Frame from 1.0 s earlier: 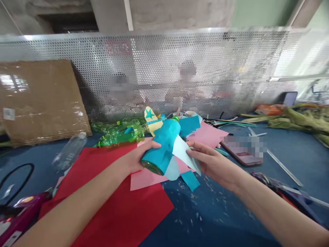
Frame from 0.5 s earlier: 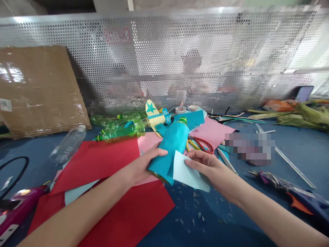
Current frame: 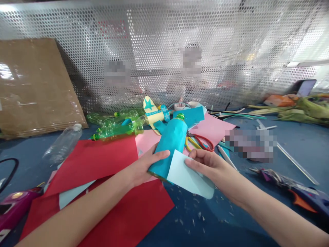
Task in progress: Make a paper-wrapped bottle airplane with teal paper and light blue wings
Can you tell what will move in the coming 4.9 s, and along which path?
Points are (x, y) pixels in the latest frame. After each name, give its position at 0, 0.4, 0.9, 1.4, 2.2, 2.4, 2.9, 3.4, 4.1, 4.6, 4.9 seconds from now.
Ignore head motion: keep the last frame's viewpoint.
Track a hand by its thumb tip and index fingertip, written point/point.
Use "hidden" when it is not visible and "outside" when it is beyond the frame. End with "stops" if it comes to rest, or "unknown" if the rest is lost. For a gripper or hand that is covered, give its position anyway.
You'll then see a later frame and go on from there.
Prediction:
teal paper-wrapped bottle: (169, 148) (169, 146) (168, 147) (169, 151) (143, 138) (137, 140) (136, 148) stops
light blue paper wing: (189, 176) (189, 177) (191, 176) (188, 176) (193, 164) (197, 154) (171, 159) (161, 146) (167, 152) (158, 152) (158, 152)
light blue paper wing: (170, 164) (170, 164) (170, 164) (170, 164) (170, 164) (170, 164) (172, 168) (162, 154) hidden hidden hidden
teal paper strip: hidden hidden hidden hidden (172, 134) (172, 134) (172, 134) (172, 134) (171, 135) (165, 224) (181, 188)
left hand: (172, 151)/(172, 140) (176, 154)/(169, 136) (173, 155)/(167, 136) (173, 156)/(170, 139) (145, 142)/(141, 126) (136, 146)/(135, 129) (173, 160)/(174, 147) (157, 157)/(167, 153) (168, 167)/(174, 160) (167, 147)/(180, 163) (182, 176)/(182, 160)
right hand: (183, 158)/(190, 166) (183, 159)/(192, 167) (183, 159)/(192, 167) (186, 158)/(187, 162) (190, 148)/(192, 150) (196, 140)/(198, 142) (182, 161)/(174, 154) (184, 163)/(177, 158) (170, 131)/(168, 127) (199, 209)/(177, 202) (188, 218)/(184, 218)

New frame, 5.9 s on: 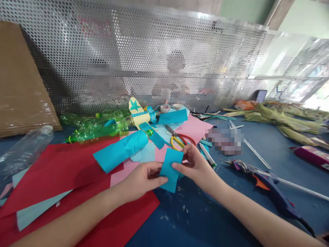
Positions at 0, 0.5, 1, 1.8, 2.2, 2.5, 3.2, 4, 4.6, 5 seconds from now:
teal paper strip: (171, 169) (174, 166) (172, 162) (175, 163) (176, 162) (177, 165) (166, 153) (174, 158) (172, 156) (168, 163)
left hand: (173, 182)/(177, 176) (171, 180)/(175, 169) (168, 174)/(171, 169) (168, 174)/(167, 175) (168, 171)/(164, 176) (170, 175)/(168, 178) (167, 167)/(163, 169) (171, 181)/(172, 177) (173, 180)/(173, 174) (166, 167)/(160, 180)
right hand: (173, 163)/(181, 156) (181, 155)/(183, 154) (184, 150)/(186, 156) (183, 155)/(186, 156) (185, 152)/(188, 157) (186, 151)/(187, 158) (175, 169)/(175, 173) (171, 184)/(173, 184) (171, 179)/(182, 184) (173, 174)/(181, 180)

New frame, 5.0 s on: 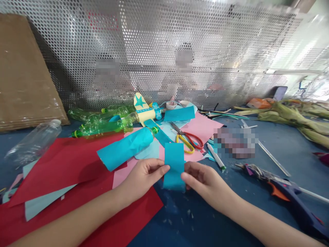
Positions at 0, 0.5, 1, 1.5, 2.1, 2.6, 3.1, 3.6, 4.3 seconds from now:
teal paper strip: (174, 166) (177, 173) (177, 177) (181, 170) (179, 158) (179, 157) (171, 160) (170, 161) (164, 194)
left hand: (171, 167)/(164, 180) (174, 174)/(170, 185) (173, 176)/(171, 184) (177, 185)/(172, 190) (178, 177)/(178, 179) (177, 178)/(176, 179) (176, 177)/(175, 168) (167, 160)/(168, 158) (165, 156)/(163, 166)
right hand: (178, 176)/(186, 182) (183, 167)/(188, 175) (187, 164)/(188, 165) (193, 158)/(198, 166) (176, 179)/(181, 185) (178, 178)/(187, 185) (179, 173)/(185, 180) (186, 165)/(191, 172) (180, 172)/(185, 177)

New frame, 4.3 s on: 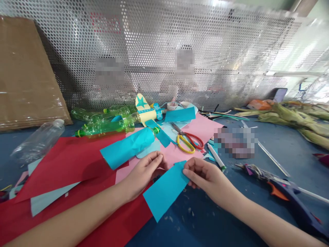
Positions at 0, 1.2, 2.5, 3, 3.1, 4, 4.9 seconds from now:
teal paper strip: (166, 191) (165, 193) (163, 194) (165, 200) (165, 201) (167, 192) (168, 175)
left hand: (167, 155)/(164, 165) (177, 167)/(175, 174) (178, 168)/(175, 174) (179, 179)/(179, 180) (178, 182)/(179, 179) (178, 179)/(176, 179) (175, 168)/(174, 171)
right hand: (181, 170)/(186, 175) (185, 171)/(199, 187) (177, 182)/(184, 189) (177, 183)/(184, 188) (178, 181)/(185, 187) (181, 172)/(183, 180) (184, 166)/(188, 176)

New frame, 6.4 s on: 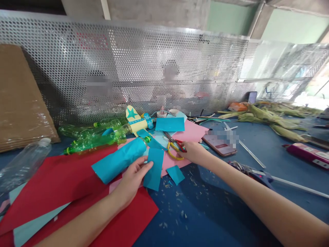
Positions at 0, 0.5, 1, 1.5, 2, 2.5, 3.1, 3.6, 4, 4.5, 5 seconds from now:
teal paper strip: (154, 169) (152, 169) (149, 165) (135, 153) (136, 152) (135, 153) (141, 155) (139, 176) (133, 192) (135, 182) (130, 172)
red and yellow scissors: (175, 147) (182, 147) (181, 156) (174, 172) (176, 171) (176, 171) (179, 170) (176, 175) (176, 182) (177, 178) (175, 179)
left hand: (156, 162)/(153, 157) (156, 160)/(154, 158) (148, 154)/(147, 156) (133, 139)/(138, 150) (133, 138)/(137, 148) (133, 139)/(137, 148) (138, 145)/(141, 153) (147, 159)/(150, 163) (146, 172)/(145, 171) (142, 164)/(144, 158) (142, 160)/(142, 162)
right hand: (179, 153)/(181, 149) (178, 148)/(183, 155) (189, 147)/(184, 168) (208, 149)/(189, 200) (202, 149)/(188, 200) (204, 148)/(191, 200) (203, 147)/(189, 198) (201, 156)/(189, 207) (196, 162)/(195, 213) (197, 160)/(194, 210) (196, 159)/(190, 208)

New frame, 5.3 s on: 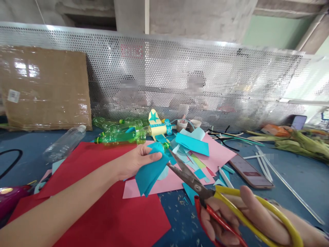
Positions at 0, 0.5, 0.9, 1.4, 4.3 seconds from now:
teal paper strip: (151, 173) (155, 180) (155, 184) (155, 182) (158, 183)
red and yellow scissors: (210, 197) (209, 200) (207, 200) (206, 200) (206, 204)
left hand: (163, 155)/(162, 166) (167, 173)/(164, 177) (168, 172)/(170, 176) (166, 173)/(165, 178) (168, 177)/(161, 184)
right hand: (240, 184)/(211, 238) (239, 185)/(209, 244) (238, 187)/(208, 246) (234, 186)/(217, 246) (236, 187)/(214, 236)

